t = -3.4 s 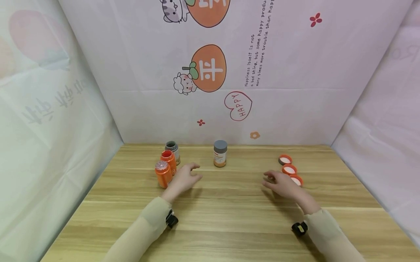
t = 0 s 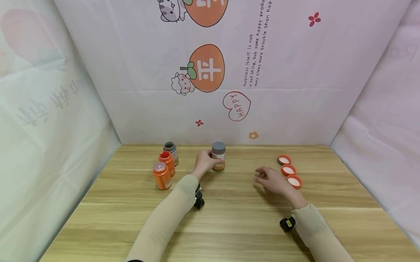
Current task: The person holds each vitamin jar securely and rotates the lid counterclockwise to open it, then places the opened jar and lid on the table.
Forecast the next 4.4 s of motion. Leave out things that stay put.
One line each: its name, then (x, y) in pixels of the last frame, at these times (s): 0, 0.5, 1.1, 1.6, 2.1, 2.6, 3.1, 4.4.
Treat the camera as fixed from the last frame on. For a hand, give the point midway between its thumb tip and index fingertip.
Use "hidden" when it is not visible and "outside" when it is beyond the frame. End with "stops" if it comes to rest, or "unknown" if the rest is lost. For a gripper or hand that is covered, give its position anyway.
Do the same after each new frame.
gray vitamin jar with white and orange label: (219, 161) (217, 162) (216, 162) (219, 164) (219, 167) (222, 171) (224, 175) (228, 178)
gray jar lid with orange inner rim: (219, 146) (218, 147) (221, 149) (228, 155) (230, 160) (233, 165) (236, 169) (243, 174)
left hand: (225, 158) (224, 160) (223, 161) (226, 165) (226, 169) (229, 173) (232, 177) (237, 182)
right hand: (259, 174) (257, 174) (253, 173) (250, 171) (246, 168) (244, 165) (240, 165) (239, 170)

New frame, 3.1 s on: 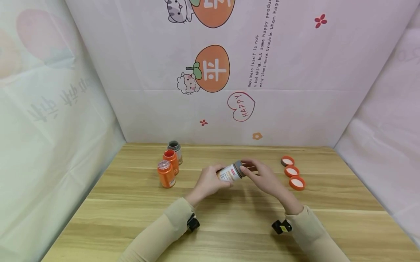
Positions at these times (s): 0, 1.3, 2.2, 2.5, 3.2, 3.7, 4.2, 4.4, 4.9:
gray vitamin jar with white and orange label: (228, 175) (232, 178) (232, 179) stops
gray jar lid with orange inner rim: (240, 169) (247, 174) stops
left hand: (236, 176) (241, 181) stops

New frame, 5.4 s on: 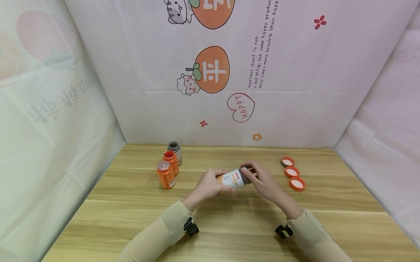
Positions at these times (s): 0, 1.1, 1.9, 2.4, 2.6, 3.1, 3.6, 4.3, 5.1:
right hand: (245, 168) (247, 170) (247, 175) (251, 181) (251, 181) (249, 170) (248, 169) (247, 170) (249, 177)

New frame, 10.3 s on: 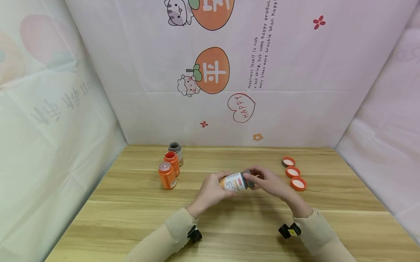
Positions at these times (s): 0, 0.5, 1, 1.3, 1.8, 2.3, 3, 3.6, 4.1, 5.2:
gray vitamin jar with white and orange label: (234, 182) (233, 183) (232, 183) (233, 183) (232, 184) (232, 182) (226, 176) (219, 174) (213, 173) (201, 176)
gray jar lid with orange inner rim: (250, 179) (248, 178) (248, 179) (249, 180) (251, 181) (251, 174) (254, 171) (257, 172) (258, 176) (265, 181)
left hand: (239, 185) (239, 185) (238, 186) (239, 186) (240, 187) (239, 186) (233, 180) (225, 177) (220, 176) (208, 177)
right hand: (248, 175) (247, 176) (249, 179) (250, 181) (252, 183) (252, 175) (256, 171) (260, 172) (263, 176) (268, 180)

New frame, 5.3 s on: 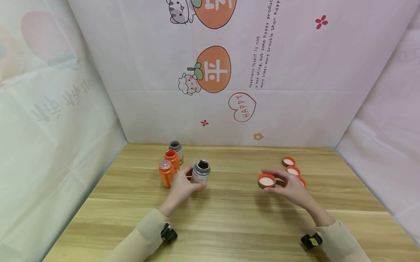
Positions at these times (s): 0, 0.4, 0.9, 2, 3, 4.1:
gray vitamin jar with white and orange label: (200, 175) (195, 176) (190, 179) (177, 184) (171, 187) (166, 188)
gray jar lid with orange inner rim: (266, 182) (270, 183) (274, 186) (292, 191) (299, 195) (303, 197)
left hand: (207, 177) (203, 177) (197, 178) (184, 184) (177, 189) (172, 190)
right hand: (269, 180) (271, 182) (276, 186) (292, 191) (300, 196) (308, 199)

